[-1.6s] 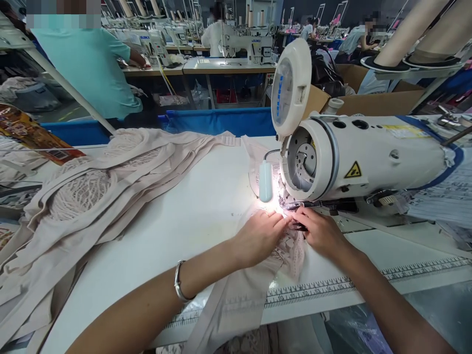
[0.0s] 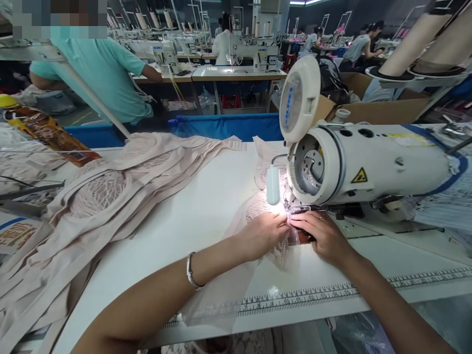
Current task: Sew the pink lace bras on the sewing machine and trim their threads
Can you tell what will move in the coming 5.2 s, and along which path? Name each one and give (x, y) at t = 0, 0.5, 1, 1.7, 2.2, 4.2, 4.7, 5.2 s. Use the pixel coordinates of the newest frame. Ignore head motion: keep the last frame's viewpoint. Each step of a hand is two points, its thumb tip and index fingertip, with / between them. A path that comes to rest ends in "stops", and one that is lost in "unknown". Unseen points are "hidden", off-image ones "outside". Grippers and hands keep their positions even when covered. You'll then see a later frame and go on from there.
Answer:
pink lace bra: (264, 211) (264, 207) (261, 204) (258, 201) (257, 203) (247, 185) (257, 257) outside
black thread snips: (302, 234) (306, 236) (305, 236) (307, 240) (310, 241) hidden (284, 254) outside
left hand: (288, 231)/(282, 235) (282, 227)/(281, 230) (281, 225)/(282, 227) (281, 227)/(281, 224) (282, 231)/(287, 232) (263, 199)/(266, 196) (241, 261)/(247, 245) outside

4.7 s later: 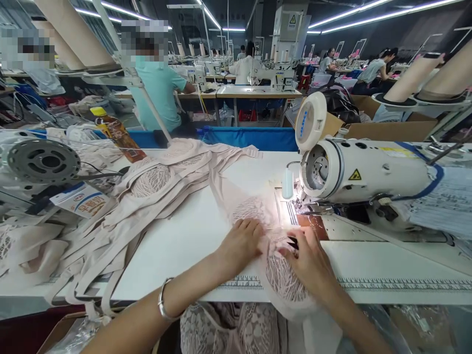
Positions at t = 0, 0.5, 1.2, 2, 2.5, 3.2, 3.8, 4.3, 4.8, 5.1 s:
pink lace bra: (270, 244) outside outside outside outside outside outside outside outside outside
black thread snips: (294, 243) outside outside (363, 353) outside outside outside outside outside outside
left hand: (256, 247)/(262, 234) outside outside (270, 331)/(251, 334) (312, 338)/(295, 318) (305, 352)/(303, 353) (284, 329)/(280, 325) (278, 317)/(276, 319) outside outside
right hand: (284, 243)/(289, 238) outside outside outside outside outside/(321, 347) outside (362, 343)/(356, 344) outside outside/(341, 349)

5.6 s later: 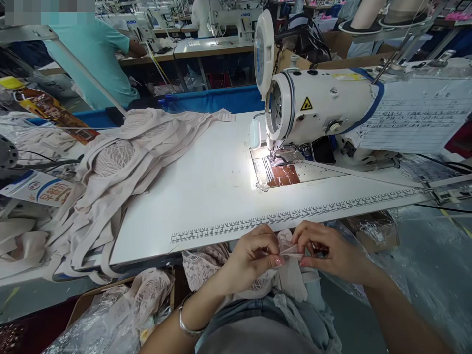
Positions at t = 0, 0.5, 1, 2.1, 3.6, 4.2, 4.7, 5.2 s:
pink lace bra: (289, 270) (289, 269) (290, 268) (290, 272) (265, 278) (224, 265) stops
pink lace bra: (128, 143) (128, 143) (128, 143) (128, 143) (128, 143) (128, 143) (110, 144) (237, 193)
black thread snips: (317, 250) (329, 241) (330, 241) (314, 243) hidden (293, 240) (282, 235) (267, 229)
left hand: (290, 258)/(276, 266) (286, 254)/(275, 264) (281, 253)/(269, 260) (297, 242)/(296, 252) (224, 292)/(224, 302) (188, 196)/(191, 192) (79, 138)/(85, 137) (199, 175)/(206, 165)
right hand: (298, 255)/(302, 257) (308, 241)/(308, 249) (305, 237)/(311, 240) (296, 238)/(295, 242) unknown

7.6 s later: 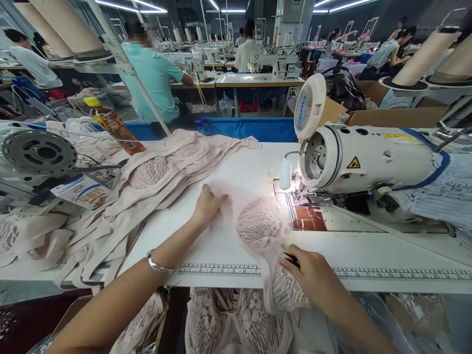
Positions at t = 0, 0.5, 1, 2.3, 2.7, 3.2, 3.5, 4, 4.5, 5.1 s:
pink lace bra: (271, 251) (312, 252) (313, 254) (311, 251) (313, 251) (307, 239) (301, 237) (303, 234) (301, 232) (300, 228)
black thread snips: (293, 261) (321, 229) (308, 214) (301, 219) (308, 222) (299, 213) (312, 223) (318, 229) (309, 224) (309, 222)
left hand: (229, 195)/(220, 185) (306, 255)/(314, 240) (301, 230)/(296, 212) (301, 230)/(296, 208) (295, 234)/(302, 223) (283, 217)/(291, 222) (294, 228)/(289, 221) (296, 225)/(294, 226) (299, 227)/(290, 223) (299, 229)/(290, 216)
right hand: (283, 259)/(285, 267) (318, 222)/(326, 230) (303, 211)/(307, 217) (308, 216)/(295, 206) (312, 218)/(298, 208) (307, 212)/(298, 212) (316, 222)/(306, 220) (322, 229)/(307, 219) (315, 223)/(297, 207) (315, 220)/(297, 210)

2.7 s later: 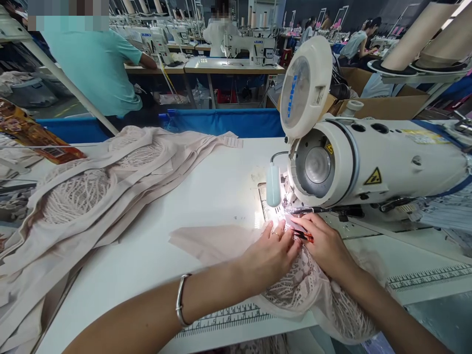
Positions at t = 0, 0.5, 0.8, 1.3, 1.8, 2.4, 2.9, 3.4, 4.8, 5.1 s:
pink lace bra: (313, 280) (305, 264) (298, 262) (300, 258) (296, 253) (294, 248) (294, 244) (298, 241) (290, 228) (286, 224)
black thread snips: (302, 236) (291, 225) (308, 238) (315, 244) (303, 236) (303, 234) (306, 232) (323, 247) (313, 234) (312, 232)
left hand: (290, 254)/(296, 238) (274, 234)/(283, 238) (289, 248)/(281, 238) (291, 245)/(287, 244) (295, 249)/(282, 240) (295, 252)/(282, 231) (297, 256)/(288, 225) (300, 257)/(285, 231) (279, 226)/(280, 227) (270, 216)/(280, 221)
right hand: (307, 232)/(290, 220) (300, 223)/(290, 223) (313, 237)/(301, 235) (318, 243)/(301, 232) (310, 235)/(288, 216) (310, 232)/(288, 221) (308, 226)/(290, 220) (327, 238)/(311, 231) (319, 232)/(290, 218) (318, 231)/(293, 218)

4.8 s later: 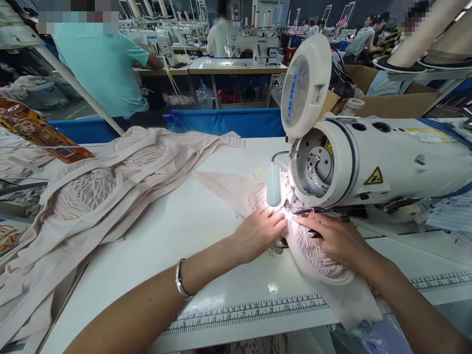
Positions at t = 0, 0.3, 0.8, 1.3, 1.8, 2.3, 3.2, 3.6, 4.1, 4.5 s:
pink lace bra: (291, 228) (287, 224) (286, 224) (290, 225) (290, 228) (285, 226) (277, 234) (271, 233) (268, 228) (267, 225)
black thread snips: (314, 234) (314, 232) (309, 217) (318, 218) (309, 227) (308, 229) (312, 234) (311, 238) (314, 240) (314, 232)
left hand: (280, 225)/(281, 227) (271, 216)/(281, 221) (280, 224)/(280, 224) (289, 240)/(290, 221) (280, 235)/(288, 224) (278, 225)/(287, 220) (291, 237)/(289, 241) (285, 227)/(285, 229) stops
right hand: (321, 232)/(292, 218) (320, 232)/(295, 218) (301, 223)/(304, 217) (308, 214)/(309, 217) (312, 226)/(298, 218) (318, 230)/(294, 216) (317, 229)/(301, 228) (318, 230)/(294, 227) (315, 226)/(294, 228) (319, 226)/(297, 216)

